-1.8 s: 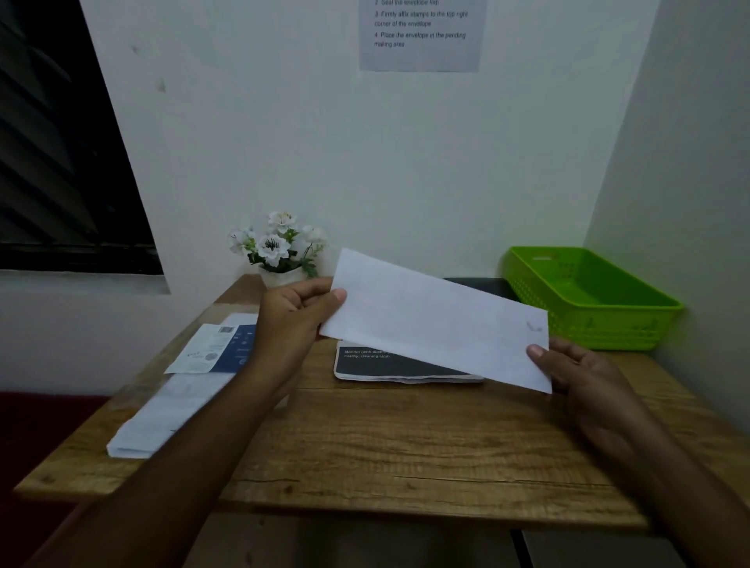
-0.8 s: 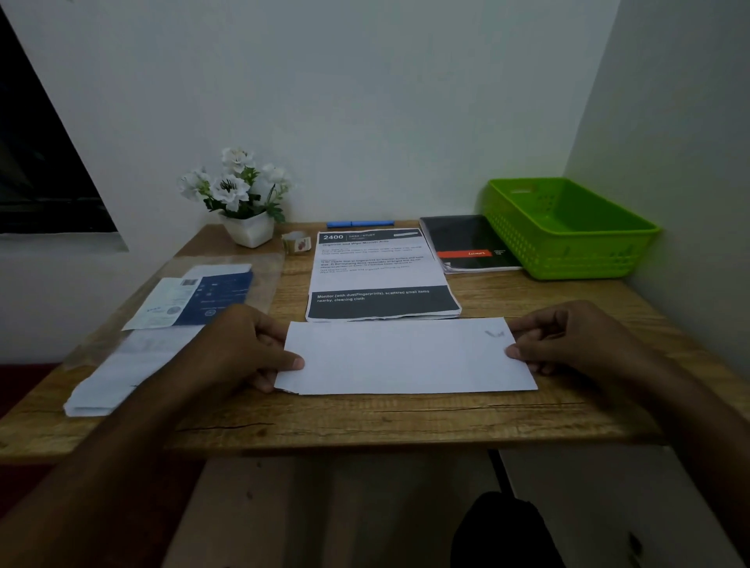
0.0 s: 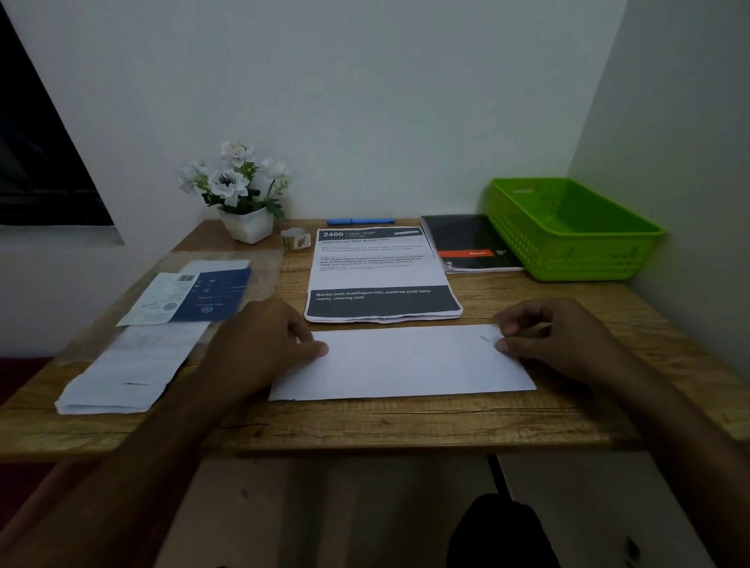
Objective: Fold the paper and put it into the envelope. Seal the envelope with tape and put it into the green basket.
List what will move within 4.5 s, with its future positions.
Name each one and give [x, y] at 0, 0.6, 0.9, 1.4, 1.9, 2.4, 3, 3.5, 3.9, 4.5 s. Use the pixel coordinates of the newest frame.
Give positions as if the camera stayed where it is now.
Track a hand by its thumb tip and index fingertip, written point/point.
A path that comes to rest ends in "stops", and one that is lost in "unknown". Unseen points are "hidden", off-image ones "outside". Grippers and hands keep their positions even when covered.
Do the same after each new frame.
white envelope: [401, 362] [383, 363] stops
small clear tape roll with stamps: [296, 239] [296, 239] [296, 237] [296, 235] [300, 237] [306, 239] [304, 241] [301, 246] [296, 235] [276, 233]
left hand: [327, 340]/[316, 336] [349, 262]/[341, 264] [332, 244]/[330, 247] [297, 250]/[290, 222] [303, 243]/[298, 228] [295, 233]/[295, 233] [288, 241]/[286, 238] [298, 250]/[301, 243] [301, 253]/[295, 223] [278, 241]/[274, 218]
right hand: [497, 343]/[493, 323] [387, 267]/[384, 268] [344, 253]/[342, 254] [327, 256]/[320, 259] [324, 260]/[320, 264] [325, 250]/[323, 253] [323, 254]/[323, 257] [301, 249]/[303, 240] [293, 247]/[296, 246] [278, 263]/[274, 261]

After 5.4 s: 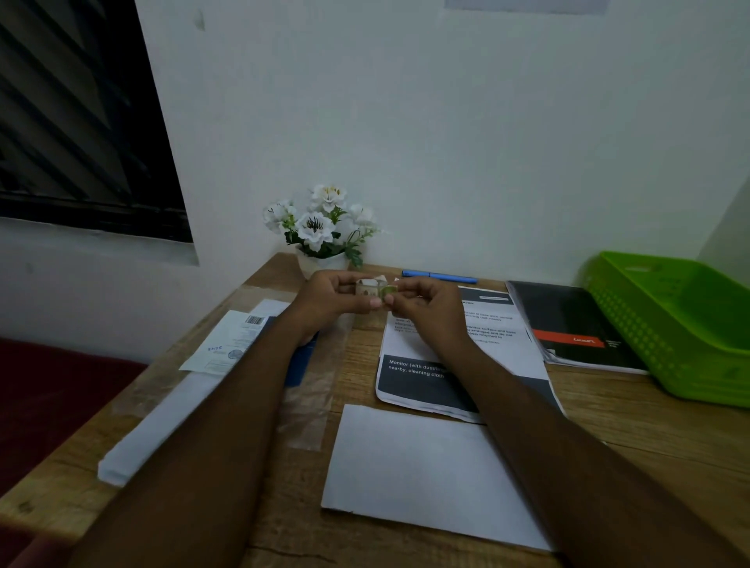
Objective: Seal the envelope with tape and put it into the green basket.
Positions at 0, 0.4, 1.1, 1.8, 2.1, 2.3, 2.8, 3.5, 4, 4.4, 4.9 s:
white envelope: [462, 474] [462, 474] [462, 474] [462, 474] [462, 474] [462, 474] [477, 472] [479, 482] [477, 481] [473, 475] [479, 486]
green stamp: [386, 293] [389, 296] [533, 361] [570, 400] [593, 426] [606, 438] [613, 451] [601, 441] [607, 471] [620, 458] [619, 465]
left hand: [376, 306]/[377, 279] [380, 309]/[383, 277] [385, 301]/[370, 279] [374, 297]/[356, 287] [455, 334]/[460, 325] [544, 440]/[544, 428] [572, 477]/[563, 440] [591, 443]/[583, 450] [601, 450]/[581, 444] [607, 474]/[586, 437] [596, 450]/[591, 444]
right hand: [388, 299]/[390, 287] [392, 297]/[395, 290] [538, 366]/[542, 361] [585, 403]/[583, 391] [603, 416]/[598, 406] [617, 436]/[608, 410] [630, 446]/[625, 430] [621, 448]/[620, 442] [608, 454]/[604, 447] [630, 452]/[631, 447] [623, 449]/[622, 455]

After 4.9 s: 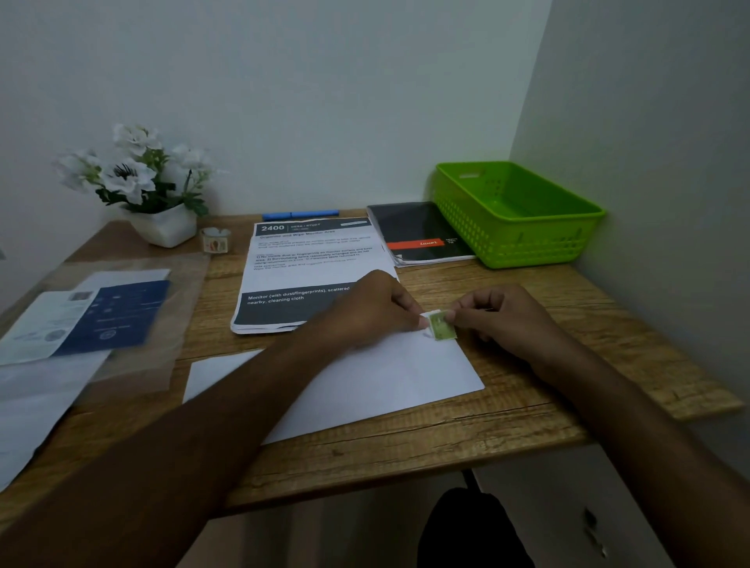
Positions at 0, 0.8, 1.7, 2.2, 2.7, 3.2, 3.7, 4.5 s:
white envelope: [342, 379] [336, 376] [334, 375] [335, 375] [333, 366] [327, 365] [343, 358] [497, 179]
green stamp: [442, 326] [437, 322] [435, 319] [435, 320] [435, 309] [438, 312] [452, 305] [613, 223]
left hand: [426, 321]/[423, 318] [420, 303]/[426, 302] [422, 304]/[426, 301] [421, 304]/[428, 302] [438, 294]/[428, 299] [438, 294]/[433, 301] [424, 267]/[423, 250] [533, 256]/[521, 228]
right hand: [443, 313]/[443, 318] [440, 312]/[445, 317] [436, 314]/[443, 314] [437, 314]/[453, 303] [430, 317]/[435, 333] [429, 328]/[425, 330] [455, 285]/[447, 321] [639, 212]/[599, 221]

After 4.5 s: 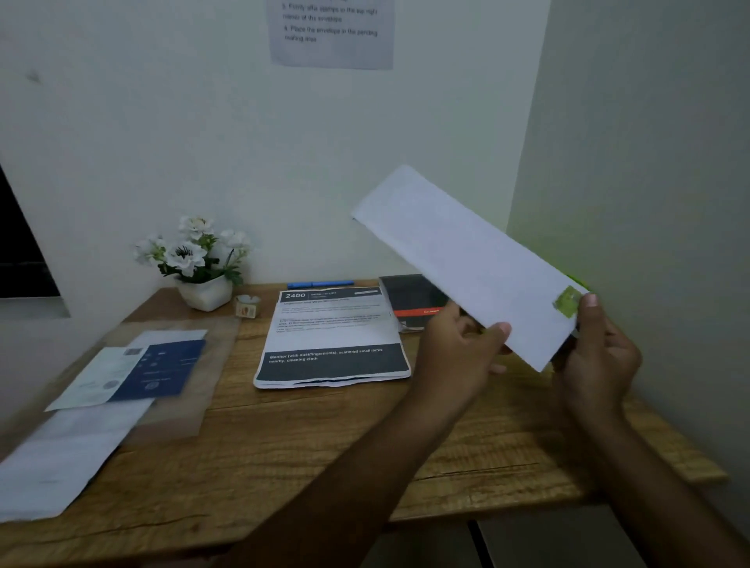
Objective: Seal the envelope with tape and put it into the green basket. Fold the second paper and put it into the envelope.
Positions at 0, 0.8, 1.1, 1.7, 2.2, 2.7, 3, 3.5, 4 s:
white envelope: [471, 265] [544, 287] [535, 285] [523, 285] stops
printed paper sheet headed 2400: [333, 331] [333, 331] [333, 331] [333, 331] [333, 331] [327, 326] [327, 320] [333, 332] [331, 398]
left hand: [502, 327]/[494, 304] [532, 291]/[521, 289] [518, 292]/[512, 288] [446, 313]/[443, 311] [331, 360]/[322, 352] [307, 364]/[309, 354] [283, 349]/[288, 343] [258, 374]/[277, 351] [250, 500]/[267, 467]
right hand: [589, 292]/[559, 299] [584, 290]/[567, 292] [564, 291]/[554, 296] [457, 312]/[454, 312] [342, 382]/[344, 360] [352, 361]/[353, 356] [394, 341]/[386, 336] [409, 364]/[405, 356] [419, 481]/[414, 464]

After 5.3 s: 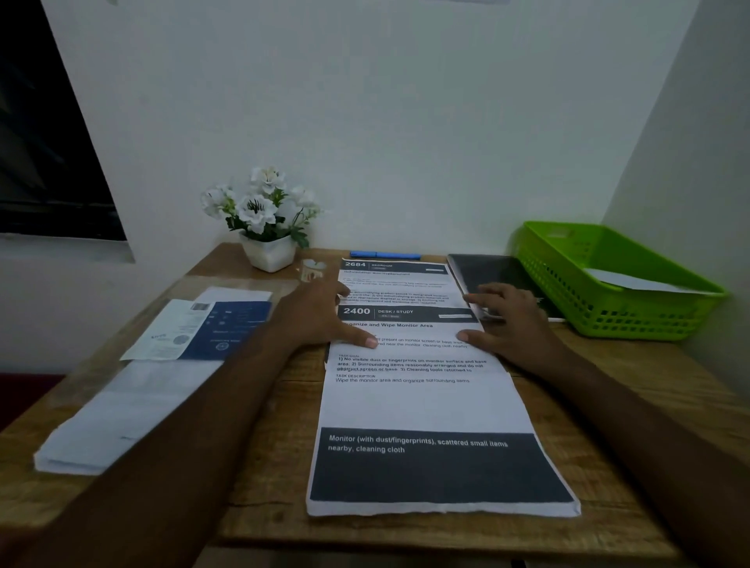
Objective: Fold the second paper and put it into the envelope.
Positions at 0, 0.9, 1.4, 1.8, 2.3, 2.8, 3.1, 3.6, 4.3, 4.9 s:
printed paper sheet headed 2400: [424, 392] [424, 395] [427, 407] [429, 409] [428, 408] [428, 407] [421, 385] [435, 364] [433, 352] [428, 365]
left hand: [379, 341]/[349, 291] [361, 343]/[357, 321] [329, 330]/[355, 335] [364, 360]/[363, 332] [361, 355]/[359, 323] [364, 343]/[371, 316] [360, 310]/[368, 299] [358, 303]/[360, 277] [340, 302]/[360, 302] [355, 335]/[360, 302]
right hand: [459, 337]/[463, 300] [461, 336]/[463, 311] [491, 334]/[458, 337] [466, 351]/[456, 342] [466, 367]/[463, 331] [468, 353]/[464, 316] [479, 326]/[470, 305] [486, 318]/[475, 296] [494, 306]/[489, 301] [480, 356]/[467, 304]

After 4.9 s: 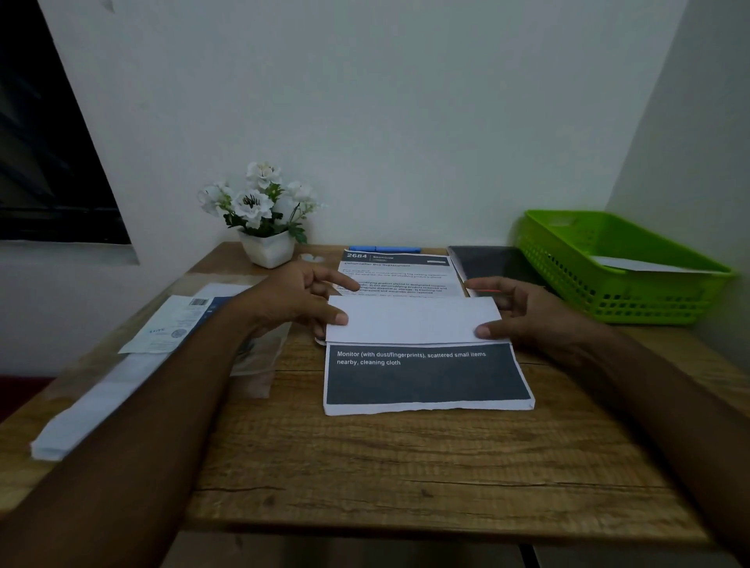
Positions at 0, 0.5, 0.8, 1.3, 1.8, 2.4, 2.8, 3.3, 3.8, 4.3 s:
printed paper sheet headed 2400: [422, 350] [423, 371] [426, 375] [432, 416] [429, 429] [445, 423] [438, 419] [414, 428] stops
white envelope with yellow flap strip: [124, 377] [124, 377] [124, 377] [124, 377] [124, 377] [124, 377] [124, 377] [124, 377] [120, 393] [112, 385]
left hand: [350, 323]/[356, 293] [354, 349]/[363, 317] [353, 352]/[361, 334] [329, 408]/[359, 400] [407, 428]/[393, 401] [375, 403]/[378, 382] [367, 394]/[363, 376] [301, 373]/[307, 365] [91, 410]/[116, 376] [97, 379]/[104, 368]
right hand: [477, 343]/[464, 292] [483, 372]/[468, 330] [488, 373]/[476, 335] [547, 397]/[489, 397] [405, 434]/[389, 390] [543, 436]/[516, 404] [560, 427]/[538, 401] [374, 366]/[358, 358] [105, 453]/[122, 415] [103, 430]/[118, 423]

